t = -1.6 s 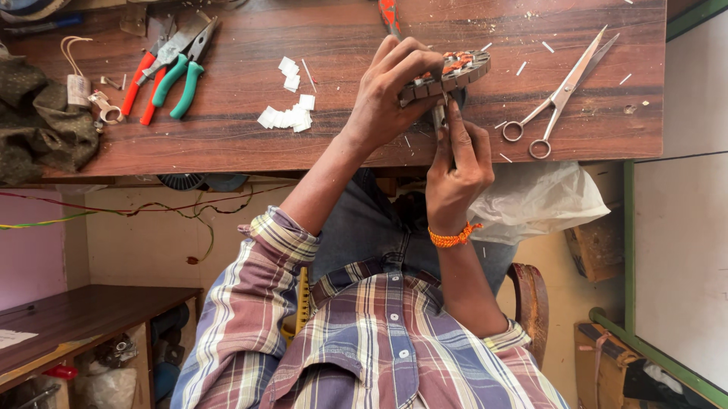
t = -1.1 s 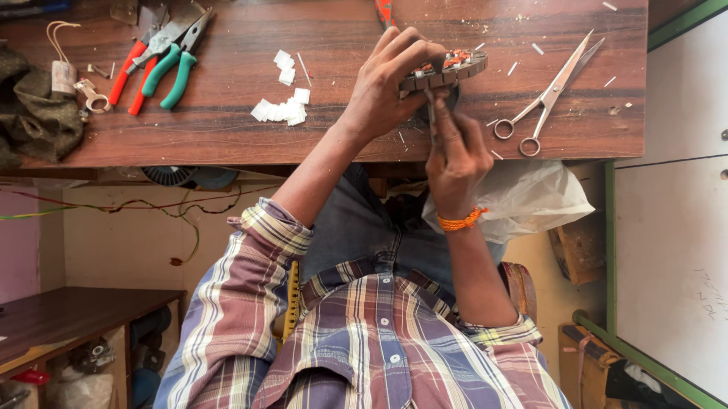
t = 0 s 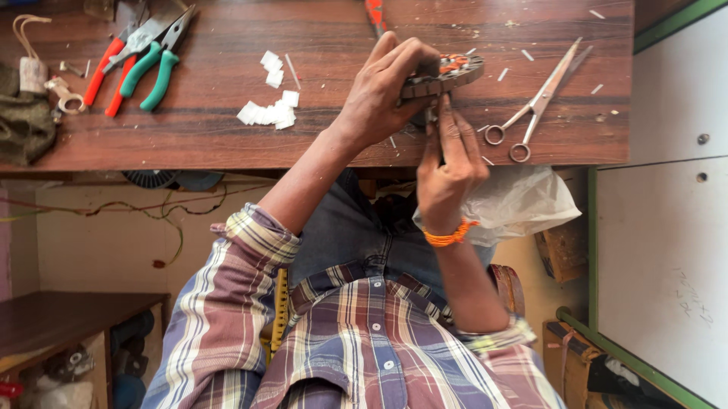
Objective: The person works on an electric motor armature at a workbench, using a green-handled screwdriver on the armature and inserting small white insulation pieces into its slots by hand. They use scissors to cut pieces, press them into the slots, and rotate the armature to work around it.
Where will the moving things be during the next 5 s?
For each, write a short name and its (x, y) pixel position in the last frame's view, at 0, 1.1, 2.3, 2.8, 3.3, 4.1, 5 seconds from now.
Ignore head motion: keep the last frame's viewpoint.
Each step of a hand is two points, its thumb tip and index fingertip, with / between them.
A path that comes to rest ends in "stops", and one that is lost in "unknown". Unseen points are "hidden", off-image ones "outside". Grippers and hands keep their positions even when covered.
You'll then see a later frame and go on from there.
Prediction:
motor armature with copper windings and shaft: (441, 78) (452, 65) (447, 60) (441, 71) (435, 69) stops
green-handled screwdriver: (438, 123) (464, 125) (487, 147) (471, 133) (496, 6) stops
left hand: (437, 92)/(439, 57) (455, 83)/(457, 31) (429, 126)/(440, 66) (433, 82)/(436, 48) (233, 112)/(241, 91) (347, 241)/(344, 236) outside
right hand: (435, 125)/(447, 94) (456, 133)/(460, 88) (467, 133)/(477, 111) (455, 128)/(462, 112) (594, 92)/(584, 70) (553, 164)/(547, 154) (542, 148)/(538, 130)

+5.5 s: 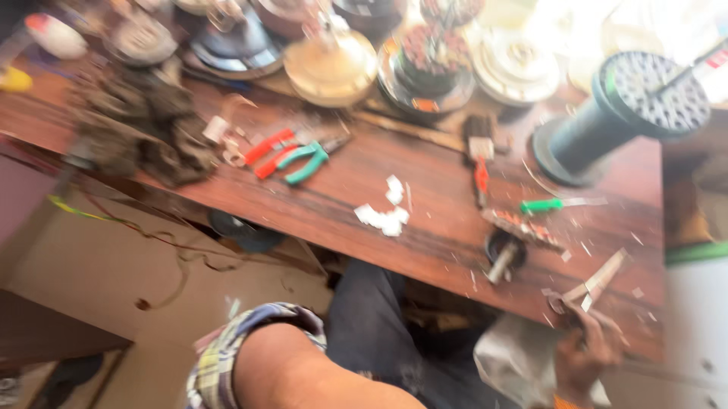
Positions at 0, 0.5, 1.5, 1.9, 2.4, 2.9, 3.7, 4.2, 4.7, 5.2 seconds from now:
small white insulation piece: (548, 320) (548, 320) (548, 320) (528, 335) (503, 352) (470, 368) (459, 366) (453, 357) (462, 348) (458, 359)
right hand: (579, 314)/(571, 303) (581, 327)/(570, 312) (565, 334)/(561, 317) (492, 318)/(513, 288) (509, 349)/(510, 343) (470, 368)/(474, 364) (461, 368)/(458, 360) (450, 361)/(453, 356) (460, 354)/(464, 346) (460, 360)/(468, 361)

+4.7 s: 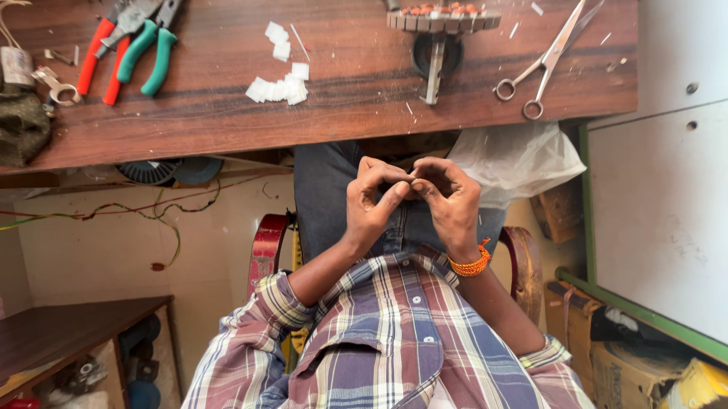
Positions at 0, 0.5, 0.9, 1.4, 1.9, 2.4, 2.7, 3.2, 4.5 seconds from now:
motor armature with copper windings and shaft: (442, 22) (442, 22) (442, 22) (442, 22) (442, 22) (452, 18) outside stops
small white insulation piece: (412, 175) (410, 185) (394, 203) (403, 191) (429, 191) (585, 112) (537, 36) hidden hidden
left hand: (405, 189)/(408, 180) (407, 193)/(408, 180) (391, 207)/(391, 198) (405, 191)/(399, 191) (422, 194)/(424, 188) (455, 34)/outside outside outside outside
right hand: (417, 181)/(420, 172) (415, 186)/(421, 184) (396, 210)/(406, 203) (407, 195)/(410, 185) (435, 186)/(435, 184) (583, 109)/(582, 107) (540, 27)/(544, 28) outside outside

